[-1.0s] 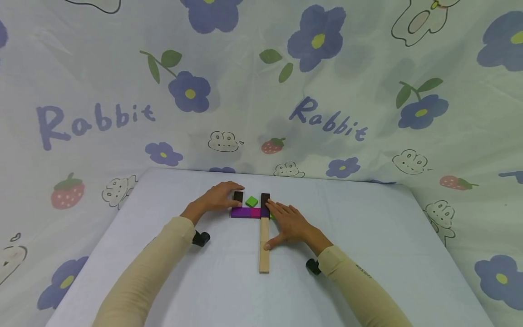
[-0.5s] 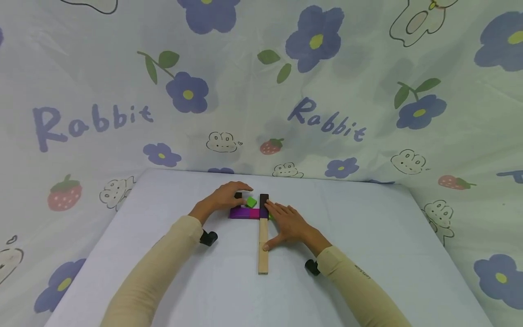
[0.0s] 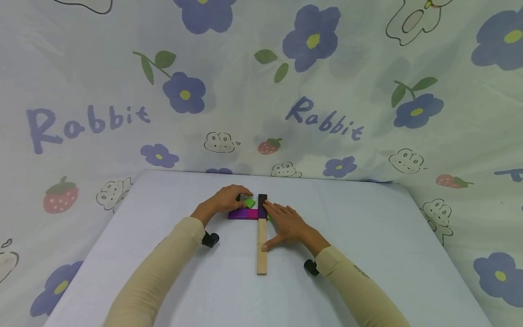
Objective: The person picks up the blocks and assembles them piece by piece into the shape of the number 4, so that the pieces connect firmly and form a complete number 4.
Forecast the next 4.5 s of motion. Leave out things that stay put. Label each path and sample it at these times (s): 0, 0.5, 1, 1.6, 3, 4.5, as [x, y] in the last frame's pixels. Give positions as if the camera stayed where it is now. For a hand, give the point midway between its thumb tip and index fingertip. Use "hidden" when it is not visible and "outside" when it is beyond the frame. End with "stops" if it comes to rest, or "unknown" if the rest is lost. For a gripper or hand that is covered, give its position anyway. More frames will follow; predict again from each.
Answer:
small green block: [250, 203] [250, 203] [251, 199] [250, 195] [239, 184] [236, 188]
left hand: [241, 201] [241, 202] [242, 200] [241, 196] [229, 185] [227, 188]

